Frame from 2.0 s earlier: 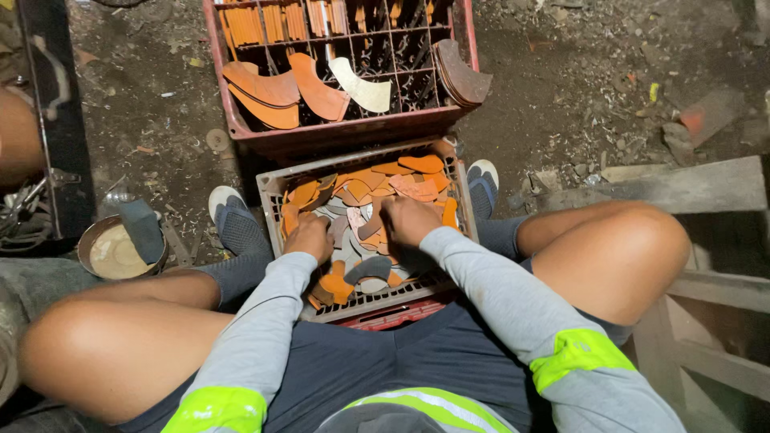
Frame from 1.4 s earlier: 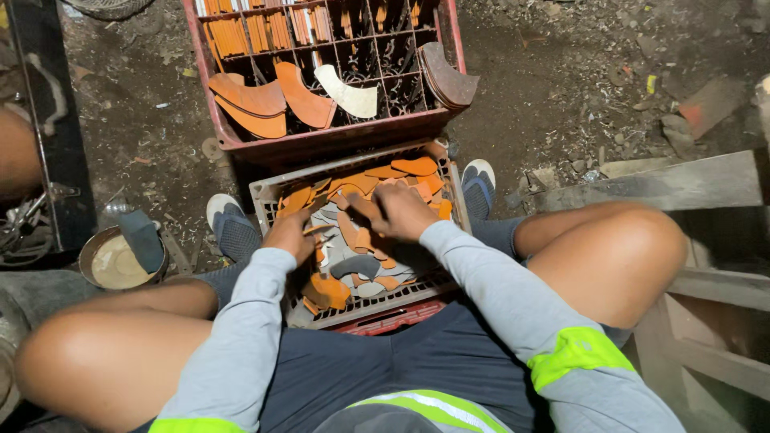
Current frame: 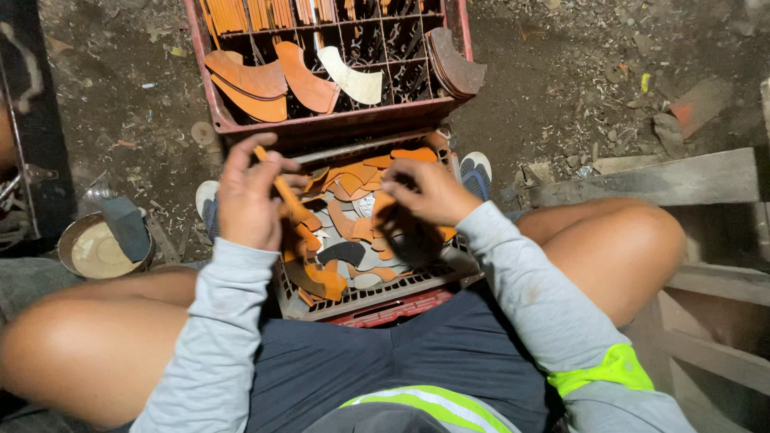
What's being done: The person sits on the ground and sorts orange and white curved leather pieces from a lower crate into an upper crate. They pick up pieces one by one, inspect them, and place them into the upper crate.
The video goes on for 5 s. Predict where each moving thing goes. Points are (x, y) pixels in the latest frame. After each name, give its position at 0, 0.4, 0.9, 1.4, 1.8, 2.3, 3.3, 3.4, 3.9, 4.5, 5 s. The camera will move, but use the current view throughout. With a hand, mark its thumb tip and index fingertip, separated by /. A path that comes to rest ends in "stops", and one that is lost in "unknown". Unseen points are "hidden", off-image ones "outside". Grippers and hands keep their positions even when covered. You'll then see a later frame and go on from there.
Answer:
small bunch of orange-brown leather pieces: (284, 190) (316, 202) (325, 201) (333, 201) (340, 201) (328, 186) (289, 178) (295, 178) (305, 183) (327, 201) (361, 236)
wide tan curved leather piece: hidden hidden (391, 170) (436, 147) (405, 158) (380, 182) (331, 201) (339, 199) (350, 208) (348, 234) (366, 268)
tan curved leather piece: hidden hidden hidden (381, 212) (369, 183) (369, 178) (330, 197) (334, 196) (344, 207) (335, 238) hidden
brown and orange curved leather piece: hidden hidden hidden hidden hidden hidden (408, 183) (404, 173) (410, 167) (404, 177) (423, 155)
left hand: (273, 161)/(271, 145) (331, 199)/(323, 192) (347, 219)/(340, 210) (383, 235)/(366, 218) (363, 201)/(361, 203) (352, 182)/(353, 181) (320, 172)/(321, 172) (323, 176)/(323, 178) (335, 180)/(336, 183) (349, 206)/(338, 196) (374, 245)/(366, 229)
right hand: (386, 187)/(391, 185) (405, 231)/(390, 206) (394, 205)/(397, 195) (420, 156)/(415, 160) (411, 159)/(412, 154) (380, 189)/(382, 173) (427, 173)/(427, 161) (430, 165)/(427, 154) (417, 157)/(404, 157) (415, 154)/(393, 170) (433, 167)/(435, 154)

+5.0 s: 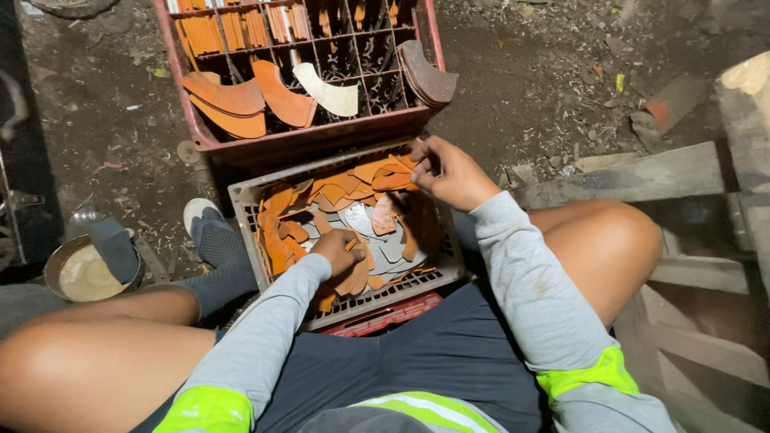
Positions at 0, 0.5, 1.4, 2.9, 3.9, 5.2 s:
small bunch of orange-brown leather pieces: (350, 245) (340, 235) (316, 211) (313, 222) (290, 234) (178, 225)
brown and orange curved leather piece: (404, 164) (384, 168) (347, 175) (337, 188) (425, 73) (439, 70)
left hand: (363, 254)/(355, 239) (365, 235)/(364, 215) (340, 194)/(344, 187) (319, 172)/(322, 150) (278, 168)/(300, 170) (141, 187)/(152, 170)
right hand: (414, 175)/(416, 162) (425, 175)/(430, 167) (359, 200)/(364, 178) (349, 224)/(344, 187) (437, 91)/(446, 91) (392, 233)/(390, 226)

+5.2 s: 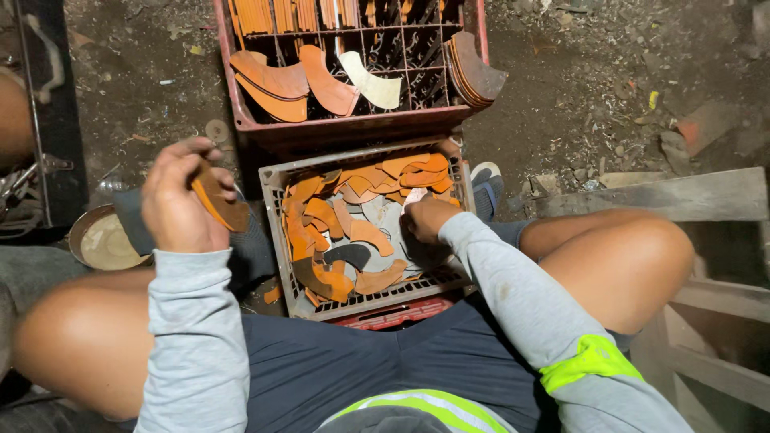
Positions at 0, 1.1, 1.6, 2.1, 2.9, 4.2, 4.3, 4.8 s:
small bunch of orange-brown leather pieces: (219, 198) (294, 199) hidden hidden (289, 201) (301, 216) stops
left hand: (188, 157)/(200, 142) (314, 191)/(313, 188) (312, 208)/(309, 197) (305, 205)/(302, 195) (296, 200)/(289, 188) (300, 204)/(290, 191) (298, 204)/(292, 193) (300, 207)/(294, 197)
right hand: (415, 227)/(413, 220) (369, 238)/(367, 223) (402, 212)/(402, 203) (312, 277)/(328, 248) (397, 228)/(396, 205) (316, 267)/(338, 242) (317, 261)/(340, 242) (322, 267)/(338, 255)

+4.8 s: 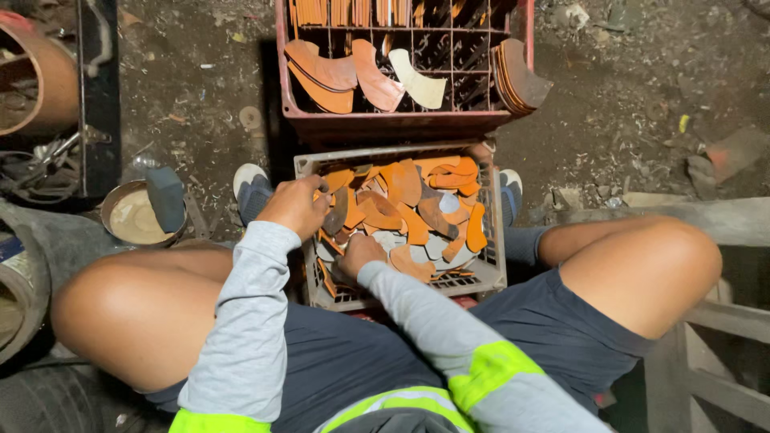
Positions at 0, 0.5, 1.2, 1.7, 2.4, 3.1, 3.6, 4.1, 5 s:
small bunch of orange-brown leather pieces: (333, 210) (355, 204) (361, 208) (366, 225) (360, 221) (341, 218) (349, 226) (350, 228) (339, 212)
dark brown curved leather piece: (438, 216) (436, 199) (434, 180) (391, 198) (382, 195) (522, 55) (514, 66) (515, 76) (530, 77)
left hand: (329, 198)/(322, 188) (376, 188)/(368, 187) (380, 189)/(382, 180) (376, 175)/(381, 161) (369, 167)/(373, 152) (343, 155)/(354, 151) (364, 173)/(373, 170) (367, 176)/(375, 177) (327, 197)/(326, 193)
right hand: (338, 260)/(355, 250) (387, 241)/(390, 233) (449, 178)/(446, 178) (399, 206)/(396, 205) (384, 222)/(388, 196) (523, 93)/(539, 73) (513, 98)/(533, 76) (496, 120)/(543, 52) (419, 224)/(426, 213)

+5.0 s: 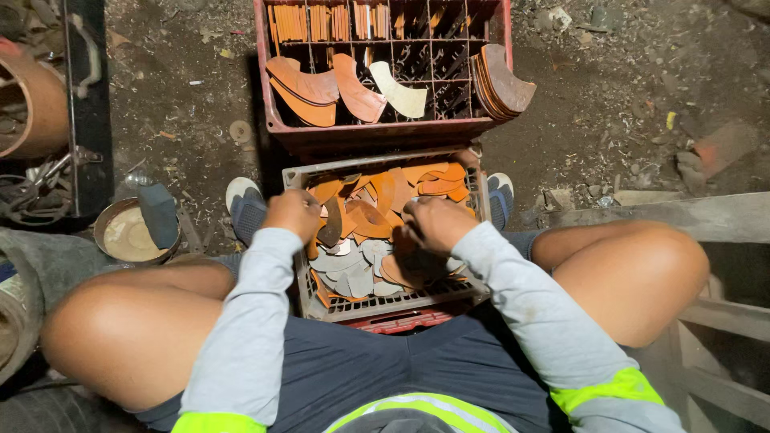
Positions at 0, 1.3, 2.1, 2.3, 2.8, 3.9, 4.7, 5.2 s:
small bunch of orange-brown leather pieces: (328, 221) (357, 254) hidden hidden hidden hidden (349, 240) (350, 242)
bright orange curved leather piece: hidden (435, 179) (472, 190) (512, 168) (545, 155) (532, 157) (367, 201) (370, 205)
left hand: (315, 207)/(315, 203) (365, 231)/(354, 229) (399, 246)/(376, 226) (384, 254)/(362, 226) (455, 197)/(454, 191) (461, 215)/(453, 214) (351, 185)/(358, 175) (356, 180)/(357, 166)
right hand: (407, 229)/(414, 218) (445, 190)/(447, 176) (488, 188)/(490, 184) (526, 168)/(530, 164) (562, 159)/(565, 157) (549, 162)/(555, 162) (375, 239)/(380, 213) (379, 237)/(381, 210)

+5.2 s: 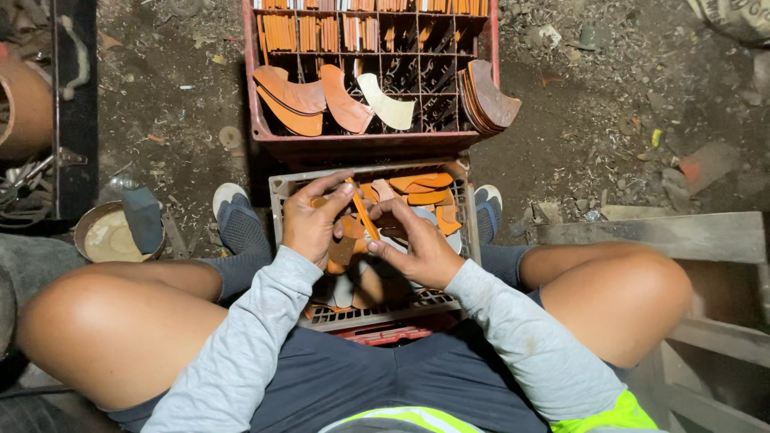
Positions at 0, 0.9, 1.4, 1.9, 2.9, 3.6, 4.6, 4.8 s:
small bunch of orange-brown leather pieces: (342, 249) (261, 222) (323, 248) (336, 251) (322, 247) (340, 248) (345, 243) (337, 240)
bright orange curved leather piece: (363, 213) (273, 170) (350, 215) (356, 212) (348, 213) (361, 207) (358, 207) (355, 207)
orange curved leather piece: hidden (427, 196) (417, 194) (362, 216) (390, 208) (364, 210) stops
left hand: (350, 188)/(352, 174) (243, 150)/(246, 124) (345, 198)/(347, 181) (350, 196)/(352, 180) (335, 192)/(342, 171) (348, 190)/(352, 169) (337, 185)/(350, 170) (331, 181)/(348, 165)
right hand: (371, 245)/(373, 218) (454, 191)/(452, 184) (425, 195)/(431, 186) (369, 245)/(366, 210) (404, 233)/(407, 210) (373, 242)/(378, 212) (373, 235)/(375, 214) (367, 243)/(372, 221)

